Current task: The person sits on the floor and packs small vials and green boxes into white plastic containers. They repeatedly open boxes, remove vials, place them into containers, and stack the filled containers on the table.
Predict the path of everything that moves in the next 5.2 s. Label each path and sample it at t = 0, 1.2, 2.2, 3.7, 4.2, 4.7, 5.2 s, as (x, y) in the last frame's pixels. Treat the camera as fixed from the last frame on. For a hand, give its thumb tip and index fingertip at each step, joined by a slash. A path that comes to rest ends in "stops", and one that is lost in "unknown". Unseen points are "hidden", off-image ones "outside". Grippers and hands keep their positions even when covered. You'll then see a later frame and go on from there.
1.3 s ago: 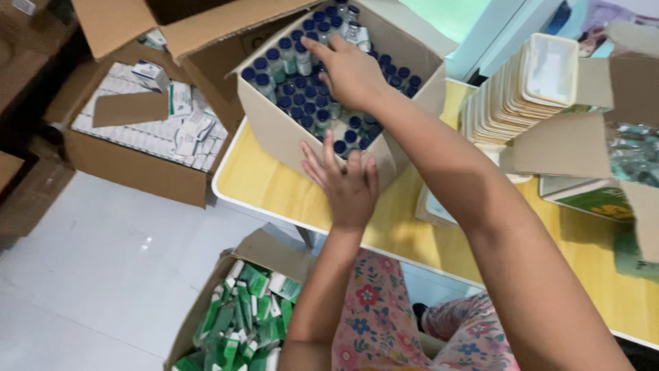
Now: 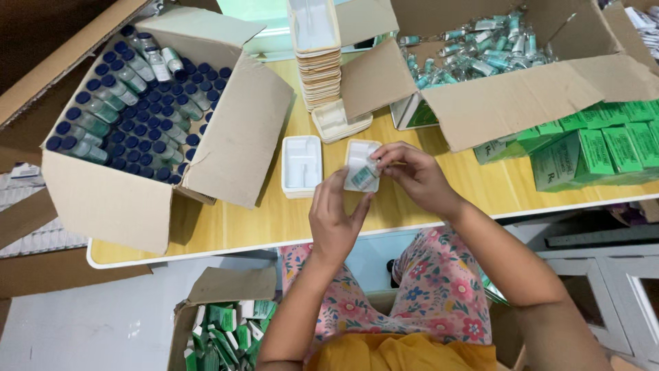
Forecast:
glass vial with dark blue cap: (361, 177) (354, 171) (344, 168) (352, 174) stops
left hand: (367, 195)/(347, 172) (376, 192)/(339, 147) (380, 196)/(351, 152) (372, 197)/(331, 153) (387, 198)/(358, 155) (501, 212)/(507, 165) (477, 209)/(473, 163)
right hand: (386, 170)/(378, 168) (360, 164)/(349, 149) (449, 63)/(450, 54) (369, 159)/(366, 152) (583, 21)/(580, 10) outside outside

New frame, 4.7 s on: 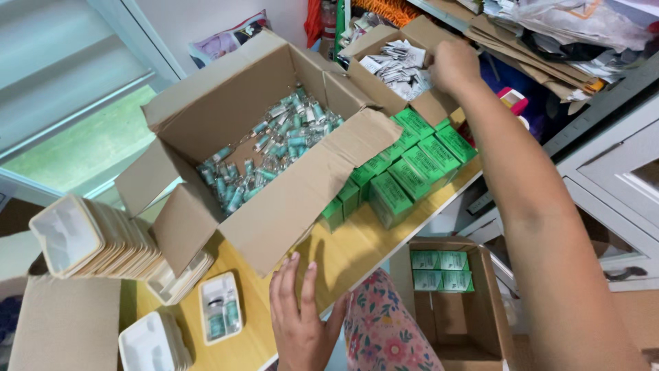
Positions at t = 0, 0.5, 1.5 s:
folded white paper leaflet: hidden (425, 70) (217, 293)
left hand: (343, 293)/(310, 264) (320, 304)/(282, 278) (255, 313)/(184, 300)
right hand: (432, 69)/(430, 64) (436, 62)/(432, 55) (243, 303)/(225, 304)

